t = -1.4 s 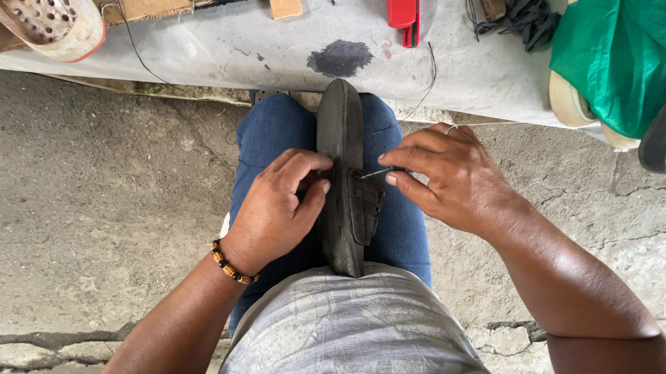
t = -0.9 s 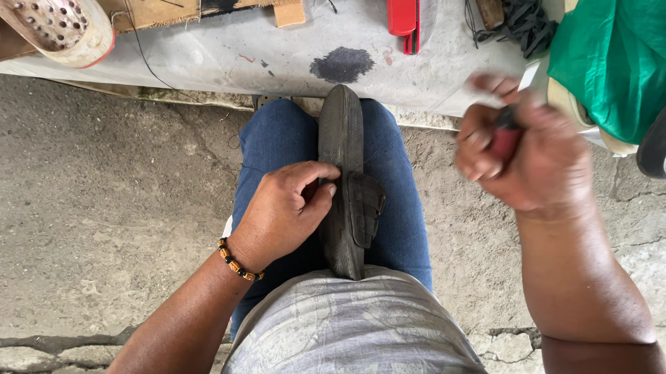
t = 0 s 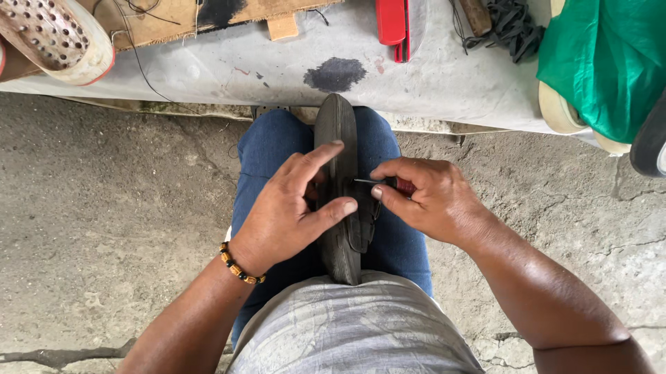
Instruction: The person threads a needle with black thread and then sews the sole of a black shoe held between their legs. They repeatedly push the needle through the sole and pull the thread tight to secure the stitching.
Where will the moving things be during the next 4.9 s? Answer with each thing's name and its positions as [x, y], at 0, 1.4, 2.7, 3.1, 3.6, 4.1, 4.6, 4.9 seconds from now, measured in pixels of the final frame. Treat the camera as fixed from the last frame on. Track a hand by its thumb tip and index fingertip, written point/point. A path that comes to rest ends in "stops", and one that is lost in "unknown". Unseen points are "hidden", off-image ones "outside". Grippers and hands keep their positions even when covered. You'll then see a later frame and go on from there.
red-handled stitching awl: [393, 183] [406, 179] [394, 182] [394, 185] [387, 190] stops
black thread: hidden [307, 175] [354, 185] [356, 187] hidden hidden hidden [253, 175]
left hand: [351, 202]/[340, 143] [259, 167]/[267, 129] [316, 198]/[317, 202] [329, 194]/[313, 185] [288, 164]/[271, 152] [331, 202]/[332, 176] [334, 200]/[335, 179] [338, 201]/[337, 178]
right hand: [378, 189]/[375, 175] [376, 185]/[374, 149] [369, 192]/[368, 190] [372, 191]/[372, 189] [398, 164]/[396, 130] [378, 202]/[364, 186] [380, 198]/[359, 185] [382, 196]/[363, 188]

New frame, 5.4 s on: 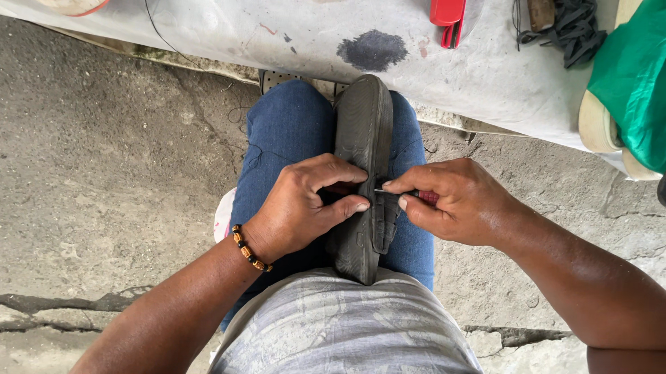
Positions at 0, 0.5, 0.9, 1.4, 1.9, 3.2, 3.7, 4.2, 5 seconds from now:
black thread: [265, 153] [265, 153] [265, 153] [265, 153] [265, 153] [265, 153] [265, 157] [264, 161] [262, 168]
left hand: [366, 199]/[366, 175] [367, 201]/[368, 176] [366, 202]/[367, 179] [366, 198]/[368, 178] [366, 199]/[367, 177] [370, 199]/[370, 178] [370, 200]/[375, 176] [331, 195]/[336, 199] [325, 198]/[327, 203]
right hand: [410, 198]/[394, 192] [411, 202]/[395, 193] [416, 201]/[399, 190] [406, 201]/[394, 193] [409, 199]/[394, 194] [403, 199]/[391, 192] [404, 198]/[395, 188] [395, 195]/[394, 181] [385, 189]/[384, 178]

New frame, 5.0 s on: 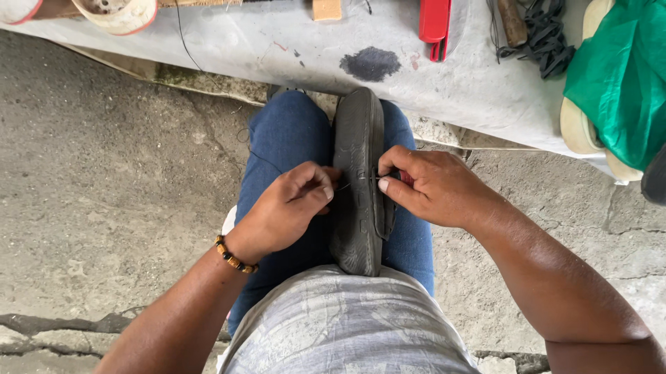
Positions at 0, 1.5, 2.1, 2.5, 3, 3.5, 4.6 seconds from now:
red-handled stitching awl: [399, 178] [406, 179] [414, 178] [395, 181] [398, 182] [406, 175] [413, 177]
black thread: [273, 166] [273, 163] [276, 163] [276, 163] [276, 163] [361, 177] [382, 172]
left hand: [330, 191]/[332, 196] [368, 191]/[368, 159] [371, 192]/[371, 158] [372, 193]/[372, 159] [372, 190]/[371, 159] [345, 191]/[350, 196] [379, 195]/[362, 153]
right hand: [385, 181]/[384, 172] [390, 184]/[397, 173] [390, 180]/[403, 175] [398, 181]/[396, 183] [388, 181]/[387, 177] [394, 179]/[391, 174] [379, 178]/[418, 178]

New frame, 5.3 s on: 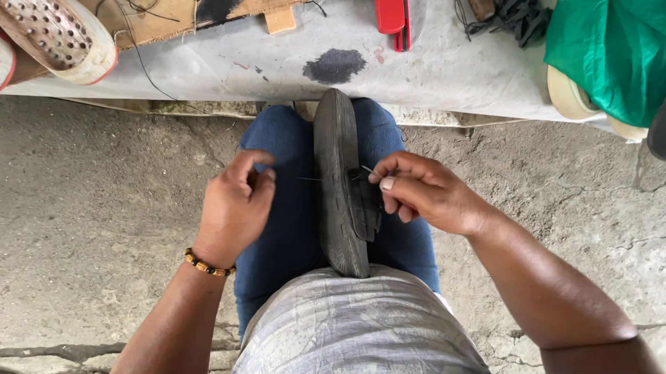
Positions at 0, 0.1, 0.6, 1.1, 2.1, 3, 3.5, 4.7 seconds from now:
red-handled stitching awl: [379, 176] [395, 182] [386, 174] [379, 170] [408, 166] [392, 185] [390, 183] [380, 191]
black thread: [309, 179] [309, 178] [252, 178] [251, 178] [388, 98] [356, 181] [354, 179] [253, 182]
left hand: [268, 176]/[272, 162] [262, 174]/[265, 160] [332, 191]/[334, 176] [331, 188]/[335, 176] [315, 201]/[293, 224] [332, 190]/[313, 186] [330, 188]/[299, 190] [338, 200]/[337, 178]
right hand: [387, 183]/[374, 180] [389, 187]/[381, 181] [378, 180]/[371, 165] [377, 173]/[369, 164] [398, 159]/[379, 149] [366, 184]/[363, 182] [364, 180]/[363, 181] [382, 196]/[362, 186]

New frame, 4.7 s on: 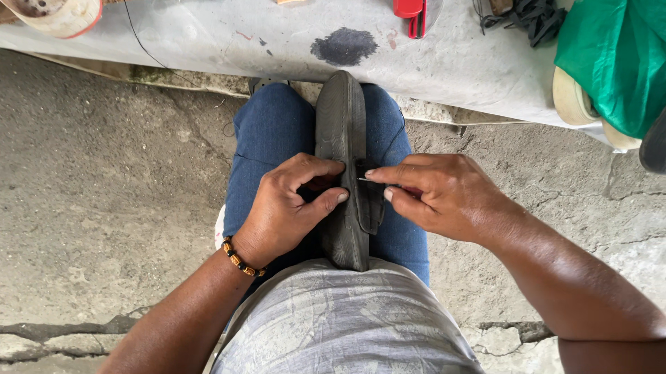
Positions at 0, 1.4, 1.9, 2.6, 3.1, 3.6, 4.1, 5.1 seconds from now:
red-handled stitching awl: [387, 183] [377, 184] [407, 182] [393, 179] [401, 180] [393, 180] [391, 179] [387, 178]
right hand: [389, 188]/[369, 176] [383, 187]/[374, 183] [409, 190]/[385, 179] [386, 187]/[374, 183] [394, 191]/[381, 178] [388, 186]/[375, 180] [383, 188]/[374, 179] [381, 184]/[372, 180]

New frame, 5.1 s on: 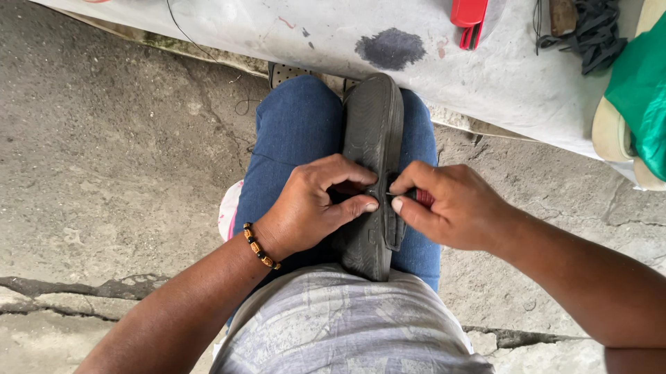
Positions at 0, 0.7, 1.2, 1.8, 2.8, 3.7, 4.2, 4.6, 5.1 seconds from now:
black slide sandal: [373, 177] [377, 197] [374, 186] [377, 188] [382, 185] [379, 185] stops
red-handled stitching awl: [415, 194] [413, 194] [414, 195] [420, 196] [460, 188] [439, 195] [438, 195] [428, 193] [419, 190]
black thread: [273, 159] [274, 176] [277, 164] [278, 165] [402, 175] [336, 186] [341, 185] [353, 187] [350, 187]
left hand: [375, 200]/[375, 175] [368, 223]/[373, 226] [365, 206]/[379, 180] [362, 205]/[376, 182] [392, 219]/[377, 161] [323, 207]/[370, 169] [317, 171]/[338, 137] [348, 191]/[367, 165] [343, 184]/[356, 160]
right hand: [408, 199]/[400, 194] [401, 200]/[402, 186] [401, 198]/[401, 186] [398, 199]/[412, 190] [432, 174]/[450, 191] [425, 197]/[419, 180] [424, 198]/[424, 185] [419, 197]/[418, 184] [420, 193]/[415, 183]

